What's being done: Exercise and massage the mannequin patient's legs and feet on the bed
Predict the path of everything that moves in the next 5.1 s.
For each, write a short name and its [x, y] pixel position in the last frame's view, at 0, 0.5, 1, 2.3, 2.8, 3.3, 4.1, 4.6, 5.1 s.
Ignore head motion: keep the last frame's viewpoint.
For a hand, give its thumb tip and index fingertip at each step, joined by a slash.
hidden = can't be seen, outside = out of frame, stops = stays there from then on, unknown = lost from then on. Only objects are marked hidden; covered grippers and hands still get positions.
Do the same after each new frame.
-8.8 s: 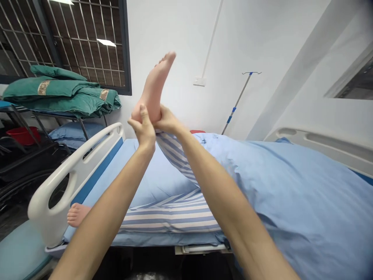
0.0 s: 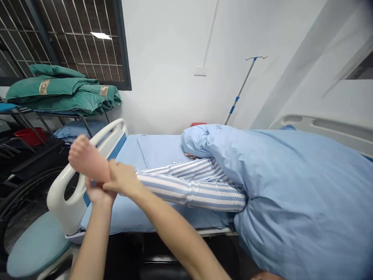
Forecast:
mannequin's left leg in striped pajamas: [185, 192] [179, 209] [177, 205] [182, 186] [177, 207] [179, 198] [175, 164] [180, 192] [179, 204]
right hand: [105, 179]/[112, 161] [108, 226]/[112, 207] [106, 210]/[107, 201] [108, 170]/[115, 156] [109, 213]/[113, 201] [105, 200]/[110, 185] [138, 129]/[138, 115] [101, 179]/[102, 171] [115, 192]/[117, 193]

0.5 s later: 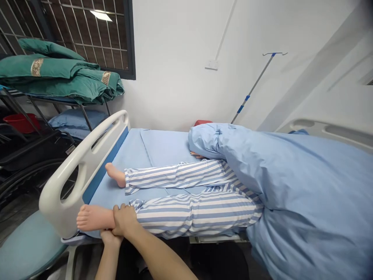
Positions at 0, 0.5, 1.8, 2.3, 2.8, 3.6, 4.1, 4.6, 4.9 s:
mannequin's left leg in striped pajamas: [188, 214] [189, 212] [197, 191] [186, 212] [191, 203] [192, 167] [193, 198] [189, 209] [189, 209]
right hand: [112, 232]/[116, 210] [111, 217]/[112, 206] [118, 174]/[125, 156] [113, 218]/[117, 203] [111, 206]/[116, 187] [180, 125]/[175, 103] [106, 181]/[107, 171] [120, 194]/[121, 195] [130, 192]/[128, 194]

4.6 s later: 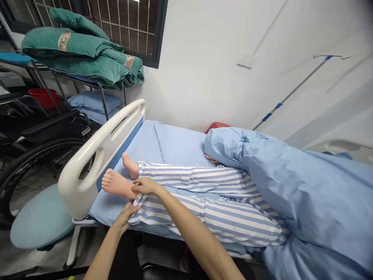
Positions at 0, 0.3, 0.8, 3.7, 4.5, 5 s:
mannequin's left leg in striped pajamas: [201, 216] [200, 216] [190, 214] stops
left hand: [141, 205]/[142, 195] [140, 205]/[141, 199] [138, 207]/[137, 203] [131, 276]/[130, 266] [136, 251]/[136, 245] unknown
right hand: [134, 188]/[135, 189] [142, 187]/[141, 189] [126, 180]/[122, 179] unknown

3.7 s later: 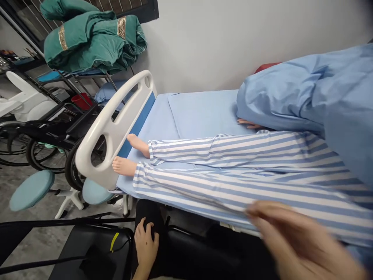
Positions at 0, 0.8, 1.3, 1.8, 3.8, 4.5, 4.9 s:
mannequin's right leg in striped pajamas: [213, 150] [213, 150] [213, 150] [213, 150] [211, 150] [206, 149] [211, 131]
left hand: [152, 233]/[152, 226] [156, 216]/[157, 211] unknown

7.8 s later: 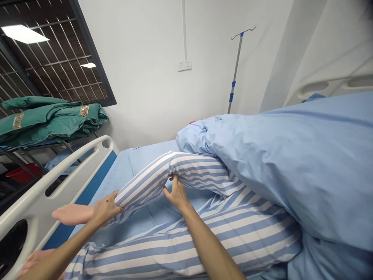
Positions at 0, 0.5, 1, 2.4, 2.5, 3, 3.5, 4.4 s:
mannequin's right leg in striped pajamas: [169, 165] [163, 182] [169, 165] [163, 178] [163, 178] [161, 185] stops
left hand: [121, 206]/[121, 195] [101, 201]/[106, 188] [127, 206]/[128, 198] [103, 215]/[108, 203] [103, 215]/[107, 203] [104, 213]/[109, 201] [104, 214]/[111, 202] [107, 202]/[112, 192]
right hand: [166, 186]/[169, 174] [162, 202]/[163, 196] [168, 185]/[169, 174] [158, 196]/[158, 188] [157, 197]/[158, 188] [157, 201]/[158, 195] [158, 203]/[160, 199] [156, 199]/[159, 198]

